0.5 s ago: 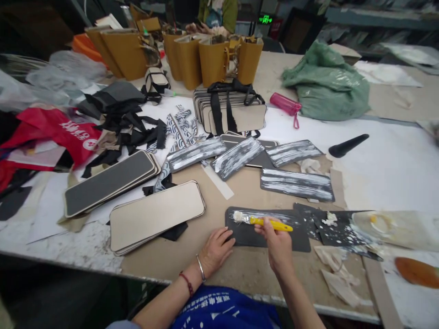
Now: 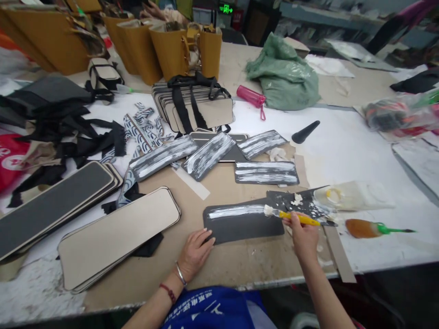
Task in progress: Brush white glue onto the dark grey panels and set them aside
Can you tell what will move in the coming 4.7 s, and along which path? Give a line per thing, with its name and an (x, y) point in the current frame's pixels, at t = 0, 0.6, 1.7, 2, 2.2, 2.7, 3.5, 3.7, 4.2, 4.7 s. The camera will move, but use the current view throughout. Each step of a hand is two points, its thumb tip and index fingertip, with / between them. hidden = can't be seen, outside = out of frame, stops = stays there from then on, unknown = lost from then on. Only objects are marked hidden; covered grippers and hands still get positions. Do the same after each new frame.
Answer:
yellow-handled glue brush: (242, 226) (250, 240) (261, 256) (234, 247) (243, 243) (259, 222) (301, 227) (290, 231) (268, 249) (225, 258)
left hand: (209, 245)/(215, 241) (197, 248)/(210, 238) (204, 248)/(210, 243) stops

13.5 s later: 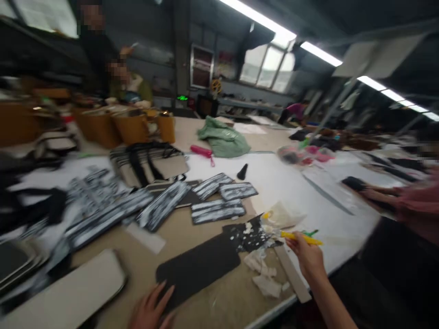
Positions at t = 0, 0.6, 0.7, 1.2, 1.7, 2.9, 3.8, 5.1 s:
yellow-handled glue brush: (295, 237) (181, 266) (180, 266) (232, 242) (212, 269) (241, 252) (173, 269) (202, 269)
right hand: (293, 233)/(291, 236) (182, 260)/(186, 259) (181, 259)/(184, 260) (230, 238)/(233, 239) (212, 263)/(216, 264) (237, 256)/(239, 253) (174, 266)/(177, 267) (198, 269)/(202, 268)

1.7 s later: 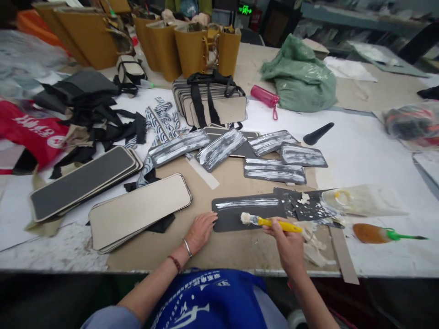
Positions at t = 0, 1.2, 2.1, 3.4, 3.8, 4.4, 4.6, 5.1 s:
yellow-handled glue brush: (270, 223) (307, 222) (234, 208) (260, 218) (279, 227) (256, 235) (266, 232) (300, 225)
right hand: (274, 220)/(272, 219) (303, 224)/(300, 221) (236, 207)/(236, 207) (258, 218)/(258, 217) (280, 228)/(278, 227) (258, 240)/(253, 234) (269, 231)/(266, 228) (300, 230)/(296, 225)

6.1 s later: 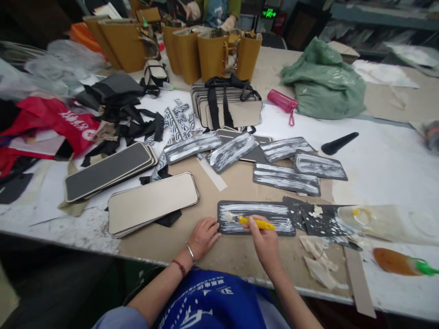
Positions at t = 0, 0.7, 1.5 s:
yellow-handled glue brush: (250, 221) (314, 217) (271, 236)
left hand: (220, 233)/(221, 227) (219, 233)/(221, 227) (217, 215)/(219, 202)
right hand: (252, 221)/(250, 220) (317, 214)/(311, 216) (271, 240)/(267, 234)

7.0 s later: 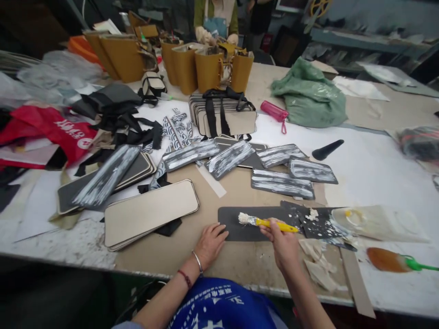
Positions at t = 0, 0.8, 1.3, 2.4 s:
yellow-handled glue brush: (268, 223) (287, 220) (293, 222) (300, 236)
right hand: (272, 220)/(271, 220) (288, 216)/(288, 218) (293, 222)/(291, 218) (297, 239)/(292, 231)

